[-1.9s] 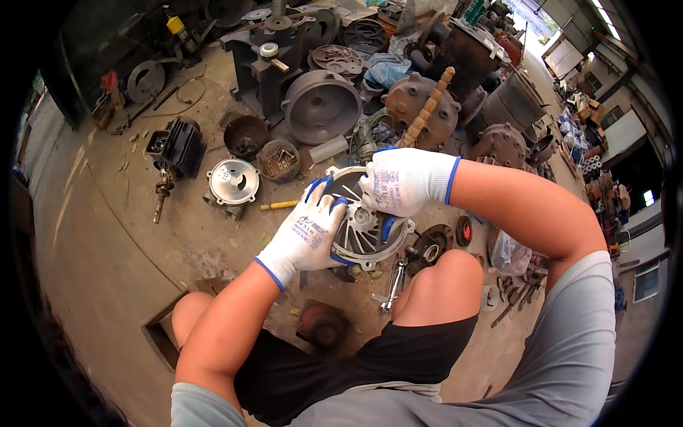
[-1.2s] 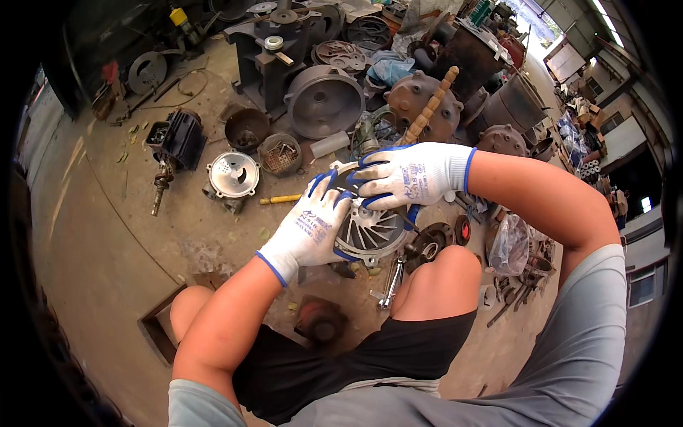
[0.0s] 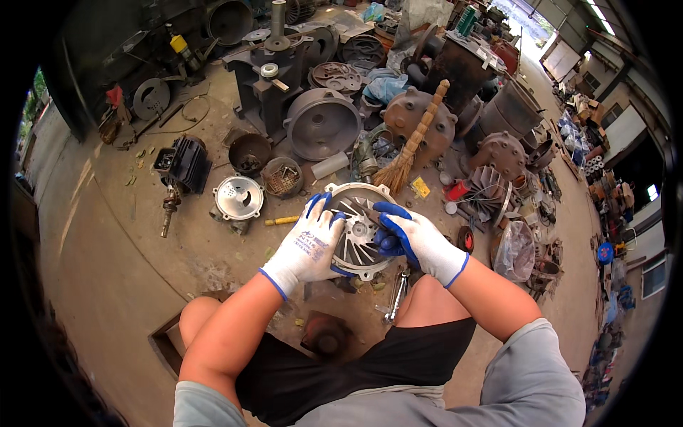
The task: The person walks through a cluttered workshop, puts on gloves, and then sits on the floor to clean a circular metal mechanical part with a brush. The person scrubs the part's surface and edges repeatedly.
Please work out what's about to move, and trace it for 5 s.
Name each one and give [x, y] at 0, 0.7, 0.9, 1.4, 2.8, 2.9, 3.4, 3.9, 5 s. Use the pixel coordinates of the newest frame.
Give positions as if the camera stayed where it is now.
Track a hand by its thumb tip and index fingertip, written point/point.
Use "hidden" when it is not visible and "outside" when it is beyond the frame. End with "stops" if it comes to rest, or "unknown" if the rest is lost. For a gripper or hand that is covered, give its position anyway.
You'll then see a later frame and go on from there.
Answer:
rusty metal T-handle tap wrench: [372, 217] [374, 222] [374, 222] [369, 217] [375, 214] [374, 214] [361, 212] [350, 214] [372, 220]
left hand: [346, 268]/[339, 218] [349, 266]/[342, 221] [350, 265]/[344, 219] [353, 265]/[349, 212] [334, 243]/[331, 198] [337, 244]/[332, 199] [338, 239]/[329, 197] [341, 232]/[332, 196] [339, 227]/[326, 196]
right hand: [384, 216]/[374, 209] [387, 244]/[367, 210] [379, 234]/[371, 211] [371, 224]/[370, 204] [357, 228]/[391, 186] [357, 228]/[389, 184] [367, 226]/[359, 196] [344, 225]/[351, 199] [400, 208]/[395, 187]

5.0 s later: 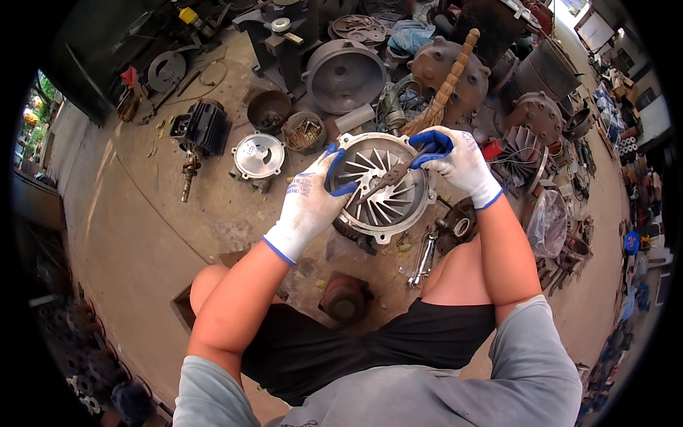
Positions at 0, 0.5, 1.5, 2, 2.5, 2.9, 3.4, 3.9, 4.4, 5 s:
rusty metal T-handle tap wrench: [391, 177] [399, 174] [391, 173] [382, 168] [392, 170] [407, 162] [400, 172] [373, 180] [414, 165] [402, 176]
left hand: [353, 185]/[339, 150] [358, 192]/[350, 157] [350, 186]/[340, 161] [351, 184]/[341, 157] [351, 184]/[342, 163] [361, 181]/[350, 163] [357, 183]/[345, 170] [355, 182]/[346, 160] [361, 181]/[349, 167] [361, 178]/[353, 163]
right hand: [422, 164]/[416, 140] [401, 152]/[407, 153] [429, 184]/[428, 171] [368, 151]/[370, 150] [414, 216]/[409, 197] [397, 142]/[393, 138] [425, 199]/[422, 165] [367, 192]/[374, 178] [420, 150]/[416, 126] [437, 178]/[437, 171]

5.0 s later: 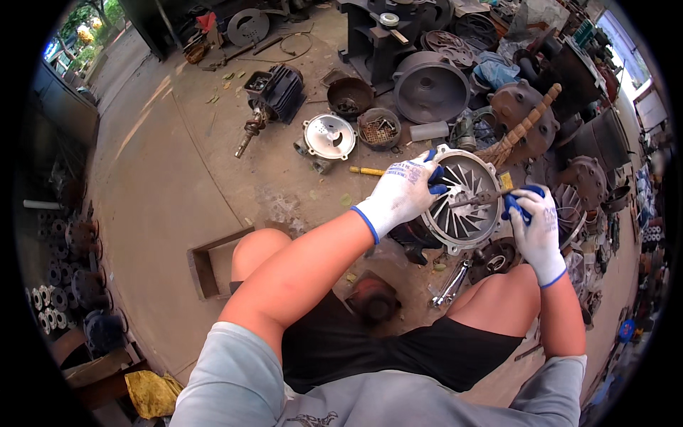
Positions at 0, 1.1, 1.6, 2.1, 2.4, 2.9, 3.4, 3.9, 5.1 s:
rusty metal T-handle tap wrench: [483, 197] [486, 198] [481, 190] [480, 190] [472, 186] [487, 182] [524, 227] [534, 208] [464, 171]
left hand: [444, 188]/[439, 171] [439, 186]/[434, 172] [436, 187]/[433, 170] [436, 186]/[434, 170] [438, 186]/[436, 169] [435, 185]/[433, 169] [436, 186]/[432, 169] [437, 186]/[433, 167] [456, 201]/[455, 176]
right hand: [512, 208]/[513, 202] [497, 195]/[510, 197] [502, 206]/[496, 160] [486, 212]/[486, 196] [493, 209]/[498, 173] [496, 198]/[496, 179] [524, 232]/[528, 219] [532, 220]/[530, 215] [459, 185]/[458, 158]

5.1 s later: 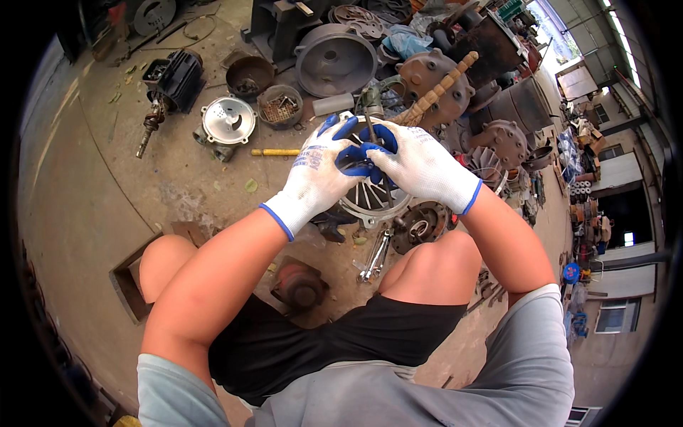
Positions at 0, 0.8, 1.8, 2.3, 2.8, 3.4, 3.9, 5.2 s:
rusty metal T-handle tap wrench: [374, 139] [364, 137] [369, 146] [379, 154] [365, 148] [374, 146] [366, 145] [373, 157]
left hand: [367, 172]/[363, 146] [356, 184]/[351, 133] [358, 185]/[348, 139] [357, 185]/[346, 138] [360, 185]/[345, 136] [355, 185]/[348, 119] [355, 186]/[351, 130] [357, 184]/[347, 128]
right hand: [369, 154]/[366, 126] [399, 171]/[374, 169] [385, 161]/[372, 155] [388, 142]/[383, 119] [372, 166]/[381, 148] [366, 153]/[385, 148] [376, 157]/[397, 143] [390, 159]/[366, 155]

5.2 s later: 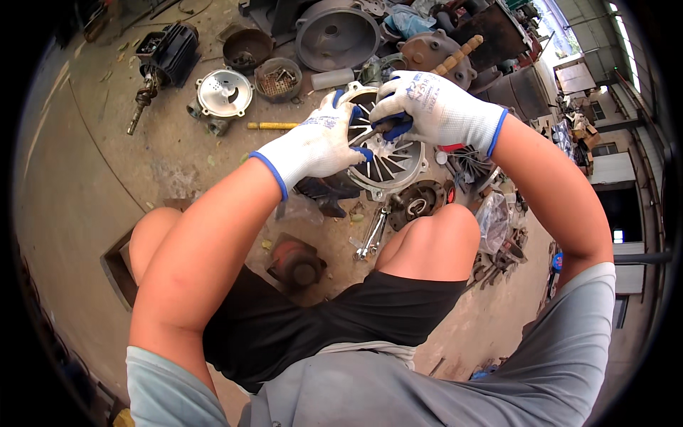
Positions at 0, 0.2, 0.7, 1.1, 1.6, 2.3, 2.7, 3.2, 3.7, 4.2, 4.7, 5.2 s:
rusty metal T-handle tap wrench: [382, 127] [385, 141] [390, 127] [383, 122] [380, 135] [374, 128] [380, 128] [351, 124] [384, 123] [381, 132] [383, 131] [364, 131]
left hand: [363, 156]/[353, 99] [362, 157]/[354, 100] [364, 156]/[355, 93] [358, 154]/[354, 88] [361, 159]/[356, 89] [355, 159]/[352, 89] [357, 158]/[346, 90] [353, 160]/[350, 118] [355, 160]/[358, 91] [349, 162]/[349, 94] [345, 171]/[351, 97] [344, 187]/[342, 110]
right hand: [400, 131]/[376, 125] [401, 132]/[378, 132] [376, 122]/[390, 129] [385, 125]/[388, 106] [381, 135]/[384, 115] [386, 102]/[396, 97] [404, 179]/[412, 165] [335, 115]/[342, 96] [383, 94]/[381, 72] [381, 148]/[370, 111] [371, 153]/[375, 117] [354, 134]/[366, 120]

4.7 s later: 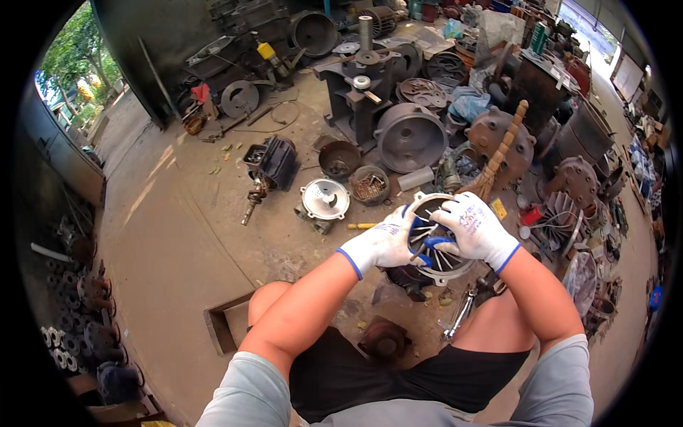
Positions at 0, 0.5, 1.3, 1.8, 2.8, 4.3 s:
rusty metal T-handle tap wrench: [441, 230] [429, 231] [428, 223] [435, 219] [434, 235] [447, 234]
left hand: [419, 263]/[419, 203] [419, 276]/[414, 214] [419, 268]/[422, 223] [417, 269]/[425, 222] [415, 265]/[420, 229] [414, 258]/[423, 227]
right hand: [433, 248]/[433, 220] [420, 235]/[430, 221] [430, 224]/[422, 212] [451, 246]/[433, 227] [435, 246]/[446, 234] [455, 246]/[437, 229]

